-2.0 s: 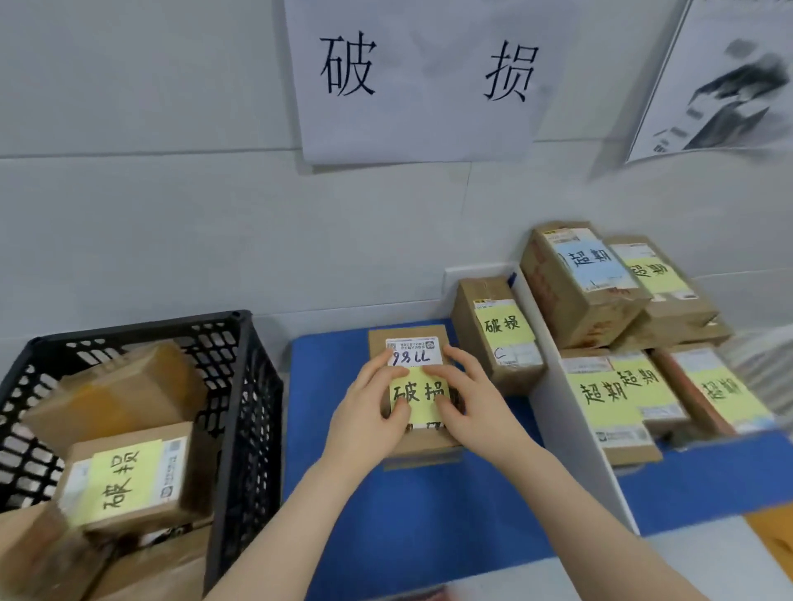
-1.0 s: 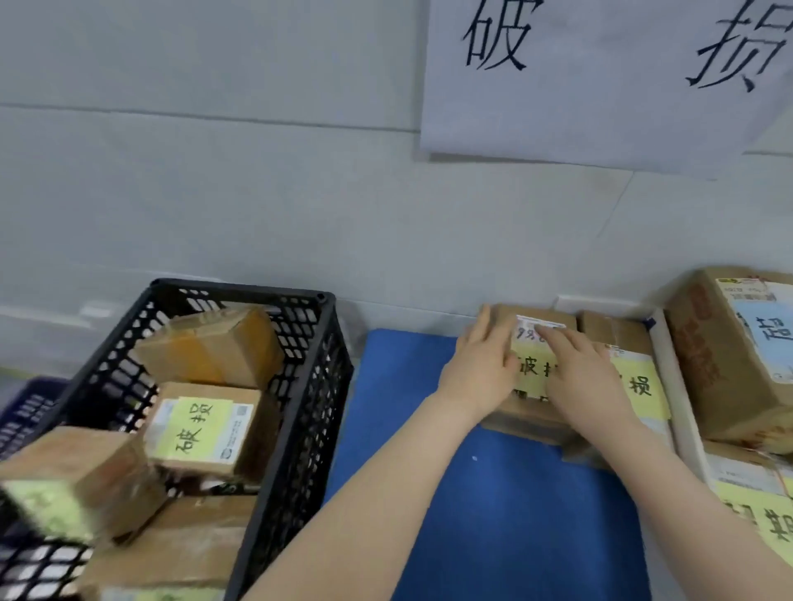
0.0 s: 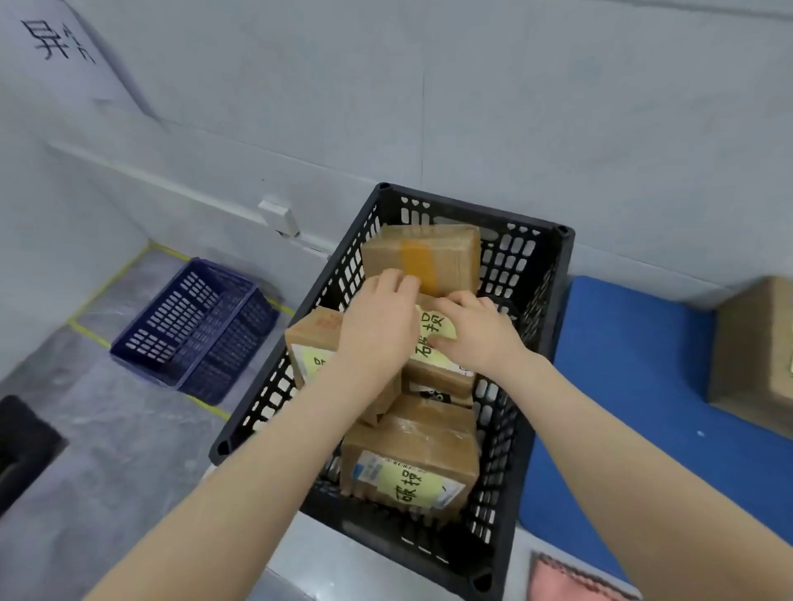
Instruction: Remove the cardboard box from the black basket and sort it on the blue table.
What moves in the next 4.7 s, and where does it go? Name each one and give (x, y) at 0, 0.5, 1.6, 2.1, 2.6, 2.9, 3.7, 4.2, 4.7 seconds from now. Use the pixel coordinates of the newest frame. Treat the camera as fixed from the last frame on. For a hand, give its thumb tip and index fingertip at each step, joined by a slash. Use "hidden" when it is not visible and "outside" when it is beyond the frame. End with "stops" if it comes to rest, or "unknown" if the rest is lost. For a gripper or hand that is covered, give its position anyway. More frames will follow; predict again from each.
cardboard box with yellow note and QR label: (434, 344) (446, 346) (641, 327) (655, 347) (685, 320) (709, 314) (686, 319) stops
small cardboard box with red marking: (328, 357) (328, 357) (328, 357) (328, 357) (328, 357) (328, 357) (352, 370) (381, 383) (425, 362)
left hand: (406, 300)/(414, 278) (469, 386)/(436, 349) (649, 382)/(673, 330) (669, 357)/(682, 329) (692, 328)/(709, 301) (726, 331)/(727, 294) (327, 386)/(321, 363) (345, 387)/(352, 385) (400, 383)/(404, 349)
right hand: (430, 337)/(424, 304) (467, 347)/(437, 316) (695, 397)/(697, 344) (709, 372)/(693, 334) (759, 354)/(744, 315) (761, 365)/(746, 325) (385, 376)/(358, 339) (359, 350)/(368, 351) (446, 386)/(445, 334)

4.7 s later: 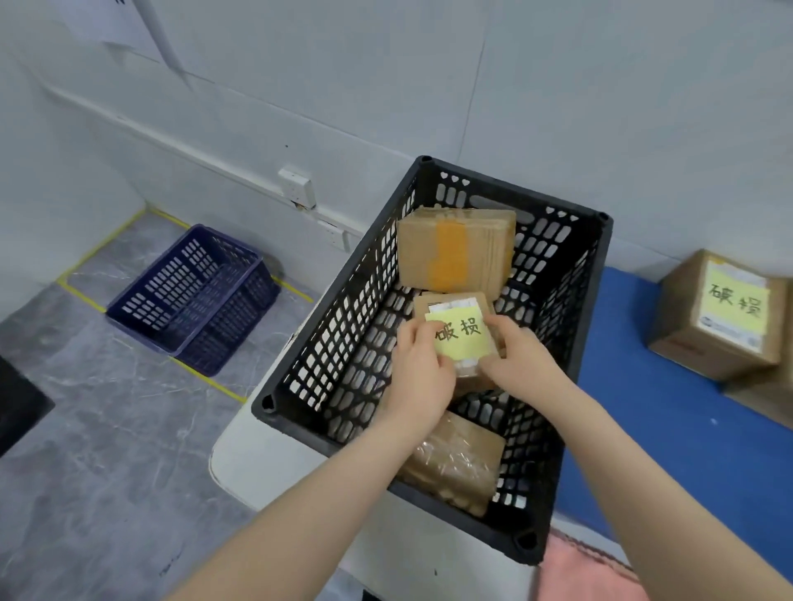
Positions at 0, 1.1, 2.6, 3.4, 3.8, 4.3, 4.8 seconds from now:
small cardboard box with red marking: (456, 337) outside outside stops
cardboard box with black tape: (465, 339) (465, 339) (464, 349) (452, 354) (455, 359) (464, 360) (440, 375)
left hand: (437, 354)/(441, 321) outside (452, 351)/(442, 320) (453, 346)/(451, 308) (459, 328)/(463, 304) (485, 320)/(488, 298) (436, 374)/(459, 340)
right hand: (481, 360)/(480, 310) outside (556, 361)/(528, 320) (466, 345)/(467, 309) (470, 336)/(468, 309) (491, 330)/(488, 311) (476, 394)/(471, 347)

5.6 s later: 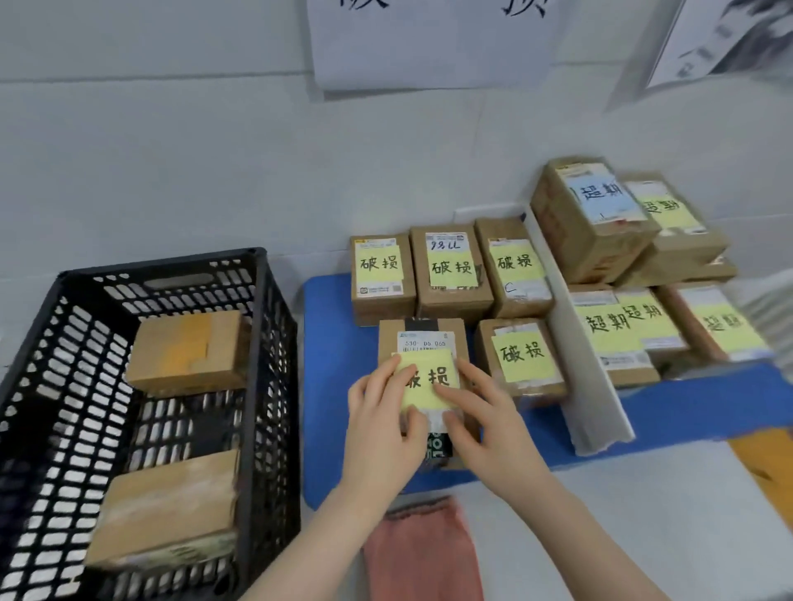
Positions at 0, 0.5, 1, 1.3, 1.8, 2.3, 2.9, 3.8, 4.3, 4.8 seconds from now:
cardboard box with black tape: (425, 387) (448, 374) (457, 368) (471, 366) stops
cardboard box with orange tape: (188, 352) (188, 352) (188, 352) (188, 352) (198, 349) (205, 367) (195, 398) (204, 382) (195, 388) (200, 387)
left hand: (412, 407)/(416, 366) (453, 384)/(450, 351) (306, 364)/(308, 321) (141, 413)/(134, 381) (161, 370)/(163, 341) (158, 341)/(159, 323) (142, 393)/(138, 371) (166, 399)/(165, 378) (147, 404)/(135, 377) (171, 395)/(166, 364)
right hand: (448, 415)/(432, 386) (480, 386)/(461, 359) (429, 346)/(416, 319) (211, 355)/(188, 338) (206, 345)/(200, 322) (196, 361)/(196, 325) (197, 373)/(193, 361) (218, 384)/(210, 361) (209, 374)/(194, 344) (208, 397)/(197, 361)

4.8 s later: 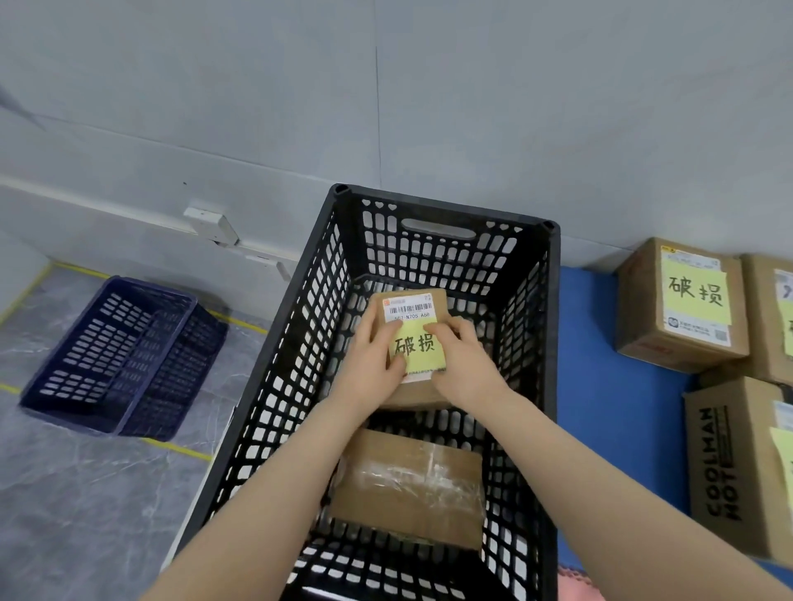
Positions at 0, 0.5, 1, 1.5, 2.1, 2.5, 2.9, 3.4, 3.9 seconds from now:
cardboard box with orange tape: (413, 347) (417, 332) (609, 310) (682, 434) (662, 416) (671, 412) stops
cardboard box with clear tape: (408, 487) (408, 487) (408, 487) (408, 487) (408, 487) (413, 495) (403, 473) (420, 421) (402, 409)
left hand: (400, 353)/(398, 316) (409, 349)/(408, 300) (651, 405)/(666, 296) (724, 479)/(741, 404) (693, 445)/(693, 381) (368, 484)/(378, 432) (356, 497)/(358, 440) (404, 457)/(370, 414) (395, 440)/(388, 384)
right hand: (437, 370)/(429, 325) (433, 357)/(430, 311) (672, 407)/(699, 316) (769, 496)/(765, 430) (732, 453)/(721, 393) (543, 492)/(494, 453) (453, 492)/(395, 468) (454, 430)/(422, 390) (438, 445)/(418, 389)

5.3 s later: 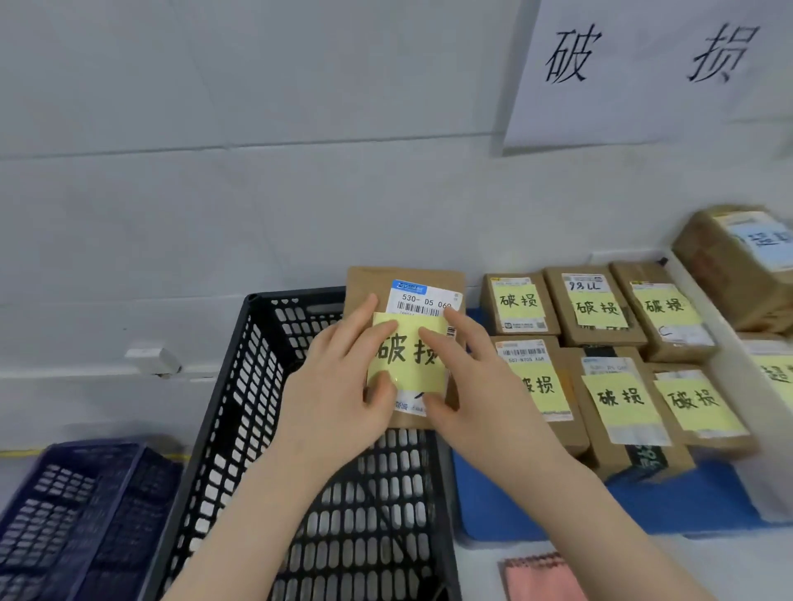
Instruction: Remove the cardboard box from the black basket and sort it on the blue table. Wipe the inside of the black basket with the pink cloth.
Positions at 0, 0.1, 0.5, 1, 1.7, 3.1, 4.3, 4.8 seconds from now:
cardboard box with clear tape: (404, 344) (446, 338) (658, 312) (715, 274) (687, 261) (675, 278) stops
black plastic basket: (316, 459) (316, 459) (316, 459) (316, 459) (316, 459) (328, 463) (316, 503) (316, 503)
pink cloth: (543, 580) (543, 580) (543, 580) (543, 580) (543, 580) (543, 580) (543, 580) outside
left hand: (384, 374)/(397, 319) (426, 367)/(440, 315) (635, 343)/(657, 293) (696, 288)/(699, 256) (668, 260)/(665, 242) (262, 531)/(248, 478) outside/(562, 534) outside
right hand: (428, 392)/(421, 324) (466, 387)/(460, 319) (674, 363)/(665, 300) (738, 303)/(711, 259) (707, 274)/(684, 248) (435, 522)/(413, 468) outside/(559, 555) outside

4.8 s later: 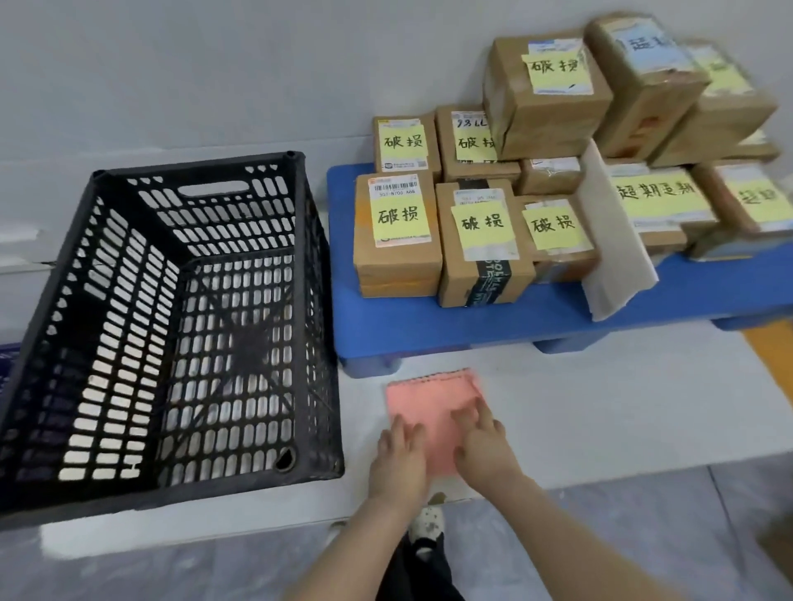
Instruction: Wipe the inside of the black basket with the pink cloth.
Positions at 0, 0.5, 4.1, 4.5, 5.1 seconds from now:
pink cloth: (434, 415) (452, 415) (102, 166) (246, 142) (248, 152)
left hand: (415, 463)/(418, 420) (432, 423)/(447, 422) unknown
right hand: (466, 444)/(455, 407) (471, 430)/(463, 372) (166, 196)/(112, 146) (301, 170)/(295, 153) (299, 196)/(281, 162)

